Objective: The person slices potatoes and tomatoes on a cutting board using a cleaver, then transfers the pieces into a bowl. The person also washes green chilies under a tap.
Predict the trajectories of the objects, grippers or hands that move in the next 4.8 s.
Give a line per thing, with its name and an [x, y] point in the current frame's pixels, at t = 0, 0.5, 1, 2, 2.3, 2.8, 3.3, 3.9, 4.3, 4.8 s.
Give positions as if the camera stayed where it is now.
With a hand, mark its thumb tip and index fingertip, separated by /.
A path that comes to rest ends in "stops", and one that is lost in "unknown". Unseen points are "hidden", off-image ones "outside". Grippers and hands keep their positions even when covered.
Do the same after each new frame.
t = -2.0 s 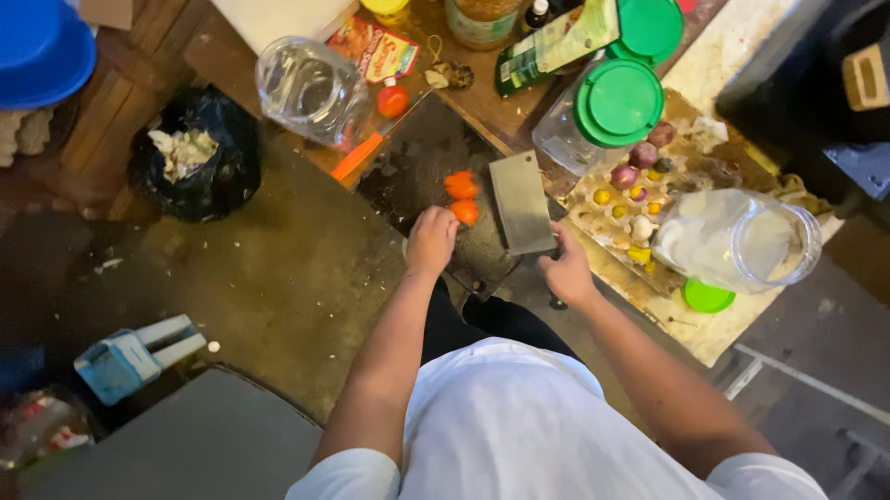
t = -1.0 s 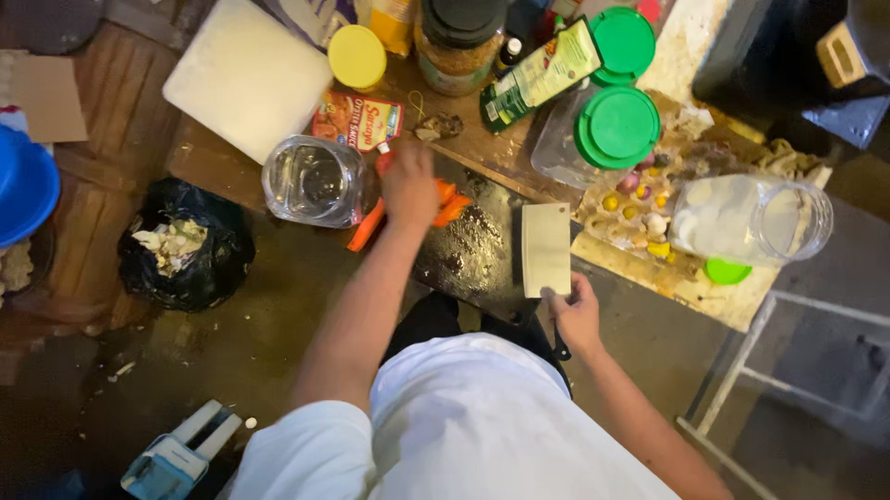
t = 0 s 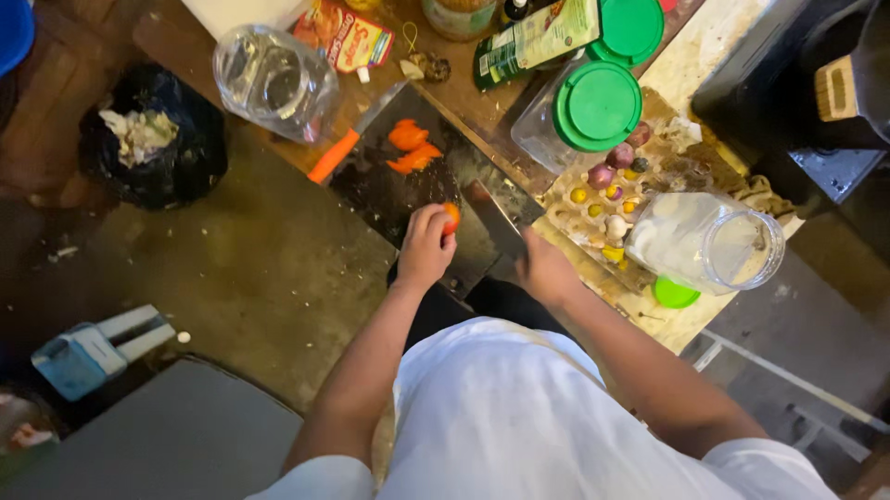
steel cleaver: [494, 219] [476, 234] [454, 216] [462, 227] [446, 223] [444, 225] [437, 224] [414, 219] [422, 224] [425, 227]
left hand: [451, 234]/[448, 217] [455, 240]/[454, 232] [459, 241]/[455, 235] [453, 246]/[453, 240] [456, 252]/[449, 242] [451, 249]/[448, 240] [450, 251]/[446, 244] stops
right hand: [522, 260]/[525, 232] [519, 286]/[507, 252] [492, 262]/[487, 239] [513, 250]/[491, 228] [501, 246]/[487, 229] [487, 251]/[481, 236] [480, 253]/[474, 235] [459, 244]/[454, 232] [467, 250]/[466, 237] [469, 256]/[467, 242]

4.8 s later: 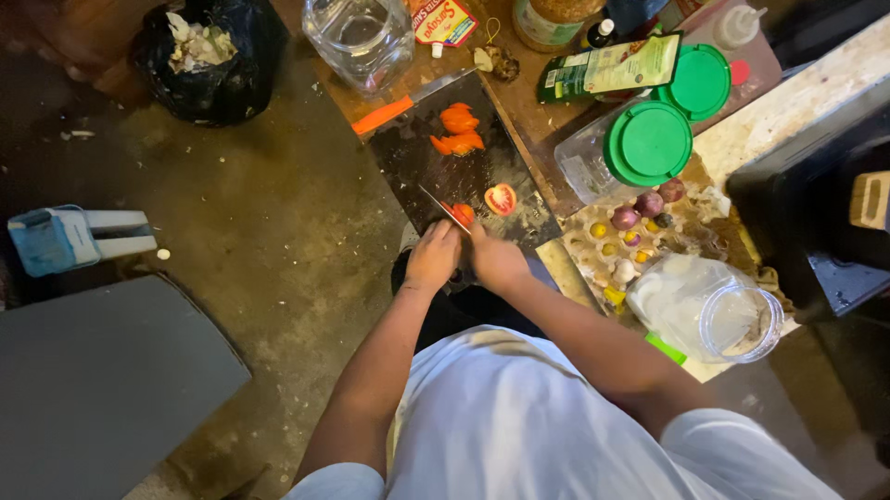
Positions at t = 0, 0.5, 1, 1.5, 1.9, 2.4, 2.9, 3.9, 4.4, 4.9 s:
steel cleaver: [445, 208] [450, 212] [449, 209] [433, 204] [494, 198] [532, 208] [519, 216] [486, 229] [468, 220] [466, 213]
red tomato: [460, 217] [460, 216] [461, 214] [460, 213] [465, 212] [452, 158] [441, 157] stops
tomato half: [501, 200] [501, 200] [501, 200] [501, 200] [501, 200] [501, 200] [467, 222] [471, 233] stops
left hand: [456, 243]/[456, 235] [453, 246]/[454, 240] [449, 228]/[447, 219] [446, 229]/[447, 218] [469, 244]/[466, 233] [462, 172]/[461, 158] [470, 234]/[469, 224] [465, 238]/[468, 229] stops
right hand: [477, 250]/[479, 235] [479, 253]/[483, 235] [485, 251]/[484, 229] [471, 242]/[469, 229] [512, 242]/[524, 235] [537, 254]/[553, 254] [532, 259]/[543, 253] [528, 271]/[521, 249] [511, 259]/[503, 241] [501, 249]/[496, 231]

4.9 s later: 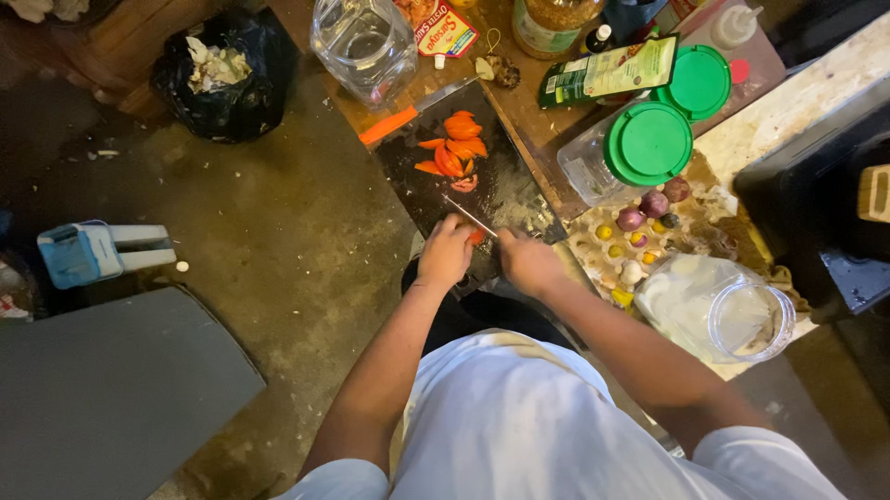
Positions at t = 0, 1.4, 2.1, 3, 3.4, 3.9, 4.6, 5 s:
steel cleaver: [470, 217] [484, 235] [463, 219] [456, 218] [473, 235] [453, 218] [445, 212] [473, 237]
right hand: [505, 252]/[500, 234] [517, 282]/[519, 257] [501, 260]/[497, 240] [493, 256]/[487, 233] [514, 276]/[504, 254] [493, 257]/[484, 235] [480, 253]/[475, 232] [511, 279]/[505, 261]

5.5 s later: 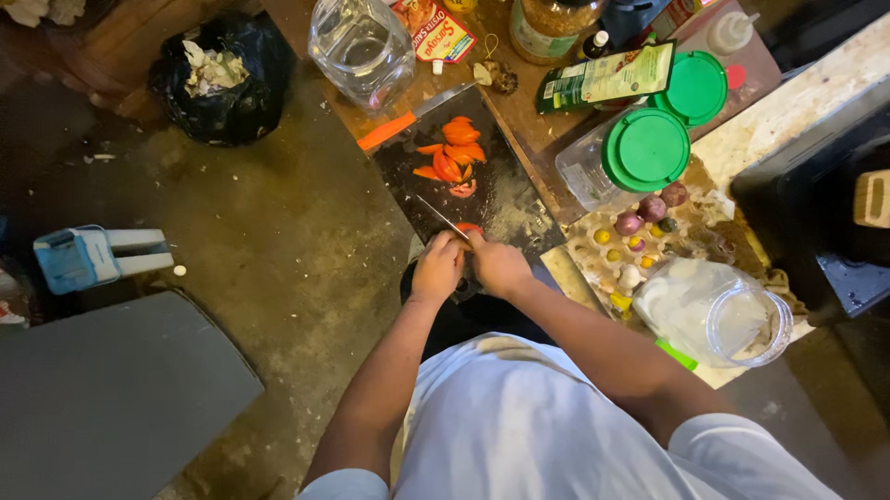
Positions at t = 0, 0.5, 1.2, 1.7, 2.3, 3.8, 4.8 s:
steel cleaver: [444, 218] [473, 245] [463, 244] [450, 211] [485, 210] [486, 239] [508, 237]
tomato half: [467, 232] [469, 234] [466, 232] [471, 224] [448, 176] [453, 187] hidden
left hand: [461, 253]/[466, 247] [460, 252]/[463, 246] [458, 254]/[457, 250] [460, 235]/[455, 230] [469, 200]/[477, 185] [436, 278]/[440, 248] [421, 270]/[431, 237]
right hand: [480, 256]/[475, 239] [510, 290]/[503, 263] [500, 285]/[492, 262] [485, 251]/[482, 235] [524, 262]/[515, 237] [527, 291]/[515, 268] [531, 246]/[541, 214]

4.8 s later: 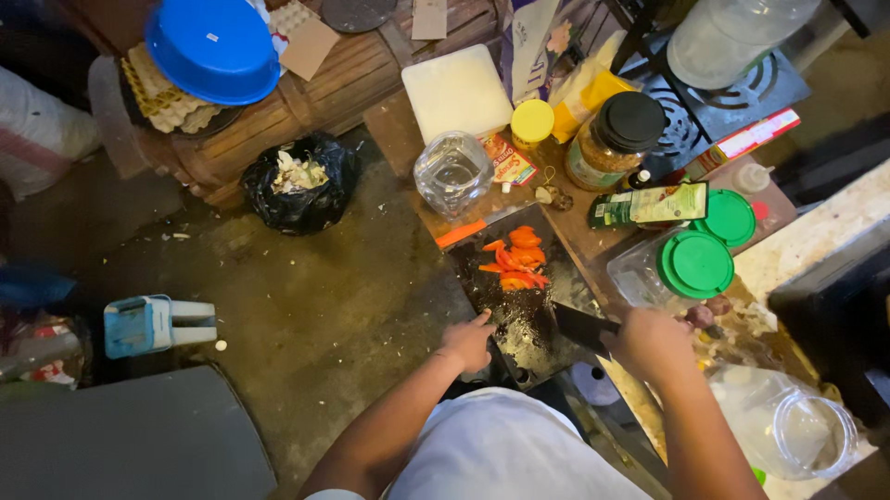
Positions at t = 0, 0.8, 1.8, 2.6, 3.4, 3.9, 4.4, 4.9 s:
steel cleaver: [580, 328] [568, 305] [560, 312] [562, 315] [556, 316] [547, 318] [539, 321] [547, 321]
right hand: [603, 337]/[609, 310] [564, 303]/[581, 281] [557, 306]/[576, 289] [564, 314]/[578, 296] [556, 313]/[574, 296] [552, 314]/[563, 292] [563, 317]/[574, 313] [571, 321]/[572, 301]

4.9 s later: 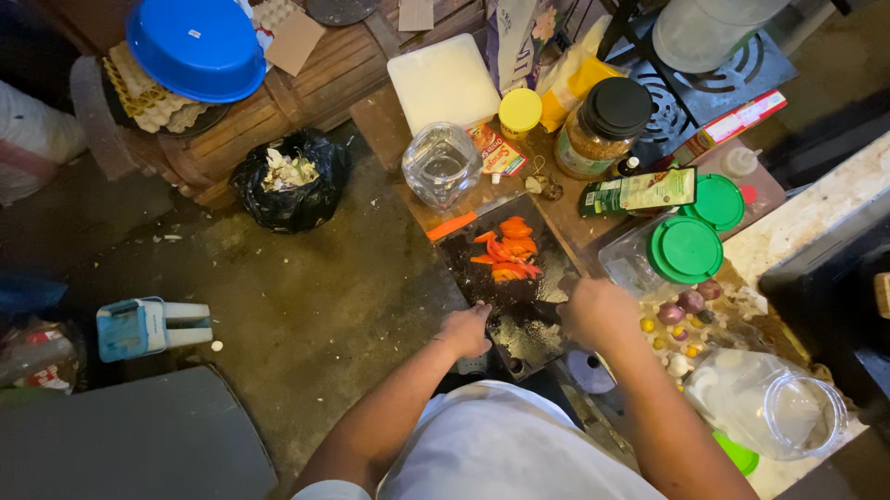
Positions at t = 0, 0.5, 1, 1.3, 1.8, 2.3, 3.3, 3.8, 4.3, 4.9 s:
steel cleaver: [538, 311] [543, 310] [542, 310] [542, 310] [542, 310] [541, 310] [555, 312] [577, 328] [587, 342] [551, 284]
left hand: [483, 343]/[484, 303] [484, 344]/[484, 304] [483, 342]/[484, 303] [484, 342]/[485, 303] [483, 343]/[484, 303] [484, 343]/[485, 304] [486, 335]/[487, 305] [518, 242]/[525, 206] [484, 270]/[482, 229] [490, 290]/[482, 248]
right hand: [561, 311]/[563, 290] [564, 309]/[566, 289] [563, 308]/[564, 287] [563, 307]/[564, 286] [566, 309]/[567, 285] [563, 309]/[564, 286] [579, 327]/[579, 299] [605, 364]/[611, 342] [629, 387]/[636, 361] [567, 329]/[575, 311]

